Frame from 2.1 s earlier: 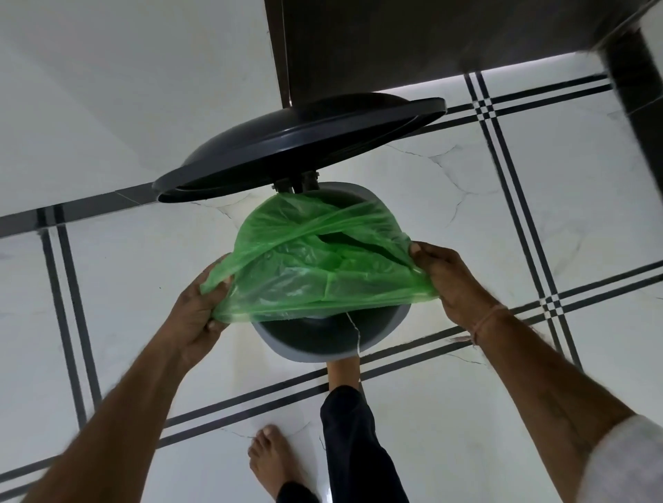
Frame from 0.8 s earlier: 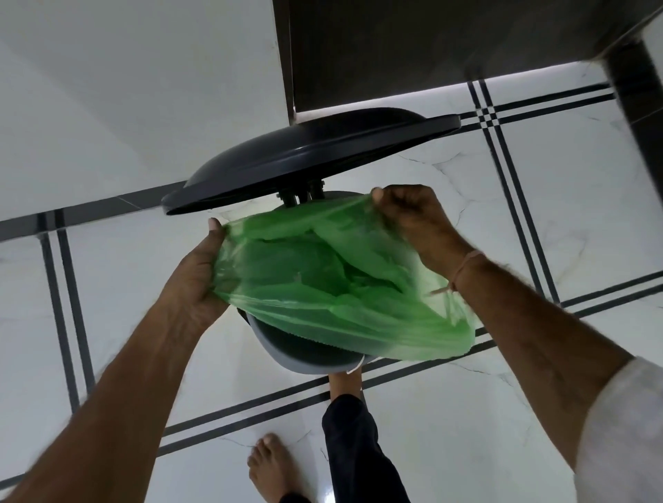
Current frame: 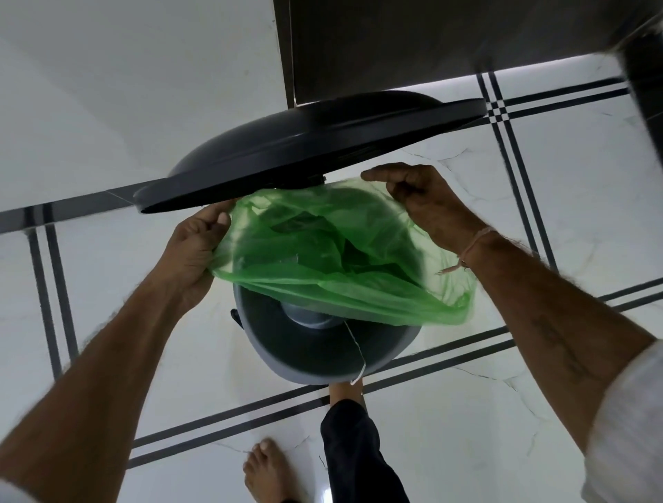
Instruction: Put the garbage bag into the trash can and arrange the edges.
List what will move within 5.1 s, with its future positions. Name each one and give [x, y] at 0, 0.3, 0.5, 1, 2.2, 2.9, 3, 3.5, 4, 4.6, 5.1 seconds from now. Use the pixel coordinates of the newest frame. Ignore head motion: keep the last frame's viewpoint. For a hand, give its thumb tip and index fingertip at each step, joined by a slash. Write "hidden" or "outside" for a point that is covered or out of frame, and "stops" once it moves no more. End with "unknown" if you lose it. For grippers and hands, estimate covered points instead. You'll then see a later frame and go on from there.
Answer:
green plastic garbage bag: [337, 257] [336, 268] [334, 276] [333, 285] stops
left hand: [229, 216]/[246, 205] [238, 253]/[253, 240] [234, 274]/[243, 265] [231, 313]/[245, 302] [245, 350]/[257, 349] [245, 342]/[261, 332] [222, 329]/[261, 330] [239, 324]/[269, 312] [239, 322]/[269, 311] [238, 320]/[271, 310] [247, 331]/[268, 321]
right hand: [394, 190]/[367, 180] [393, 213]/[372, 211] [406, 223]/[393, 219] [428, 275]/[429, 272] [424, 319]/[405, 316] [438, 304]/[404, 305] [430, 301]/[403, 299] [308, 284]/[308, 276] [308, 287]/[323, 261] [326, 297]/[330, 281] [432, 265]/[432, 279]

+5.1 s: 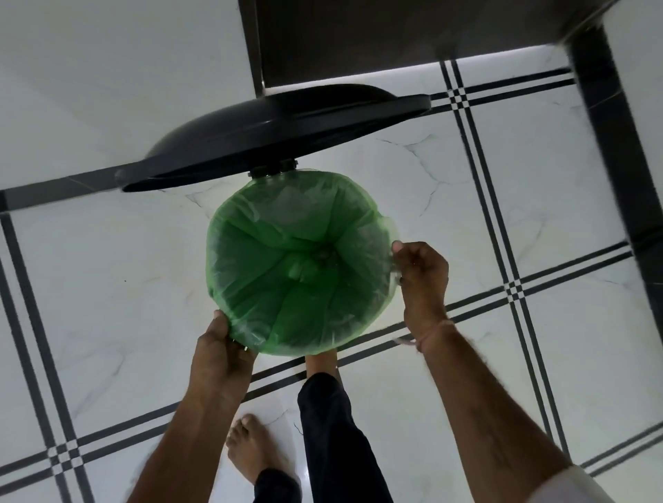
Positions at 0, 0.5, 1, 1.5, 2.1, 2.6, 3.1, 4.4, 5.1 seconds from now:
left hand: [224, 311]/[244, 301] [242, 318]/[250, 308] [229, 319]/[247, 311] [251, 328]/[261, 326] [236, 316]/[254, 310] [234, 311]/[242, 308] [216, 284]/[220, 282] [218, 201]/[238, 215] [224, 229]/[229, 223]
right hand: [395, 243]/[395, 257] [385, 281]/[382, 275] [386, 281]/[376, 278] [390, 276]/[377, 272] [392, 285]/[371, 286] [383, 276]/[367, 276] [389, 261]/[377, 264] [363, 185]/[348, 196] [360, 186]/[353, 200]

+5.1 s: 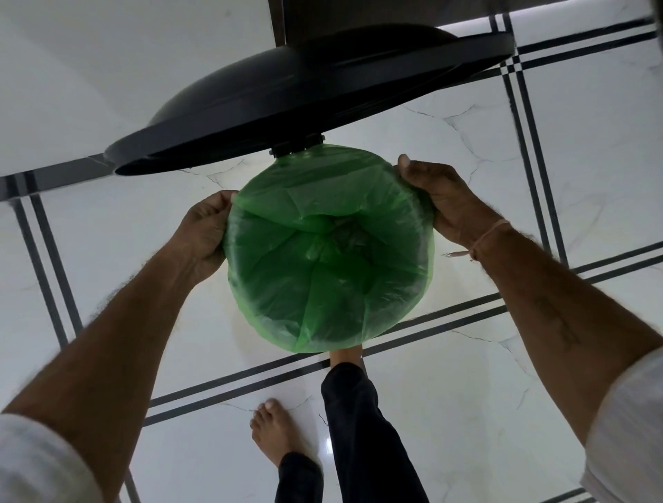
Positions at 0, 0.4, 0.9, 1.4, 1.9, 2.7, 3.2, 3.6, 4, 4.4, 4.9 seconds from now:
left hand: [245, 214]/[250, 208] [241, 231]/[252, 216] [230, 232]/[247, 232] [228, 255]/[245, 246] [235, 284]/[240, 280] [243, 292]/[268, 289] [260, 307]/[268, 295] [241, 298]/[267, 297] [250, 292]/[265, 289] [254, 294]/[260, 292] [237, 298]/[259, 303]
right hand: [396, 166]/[386, 182] [401, 192]/[389, 192] [412, 200]/[405, 201] [428, 207]/[414, 211] [433, 241]/[427, 240] [425, 251]/[409, 253] [426, 263]/[419, 261] [428, 255]/[410, 255] [426, 258]/[408, 257] [428, 260]/[414, 263] [438, 257]/[416, 264]

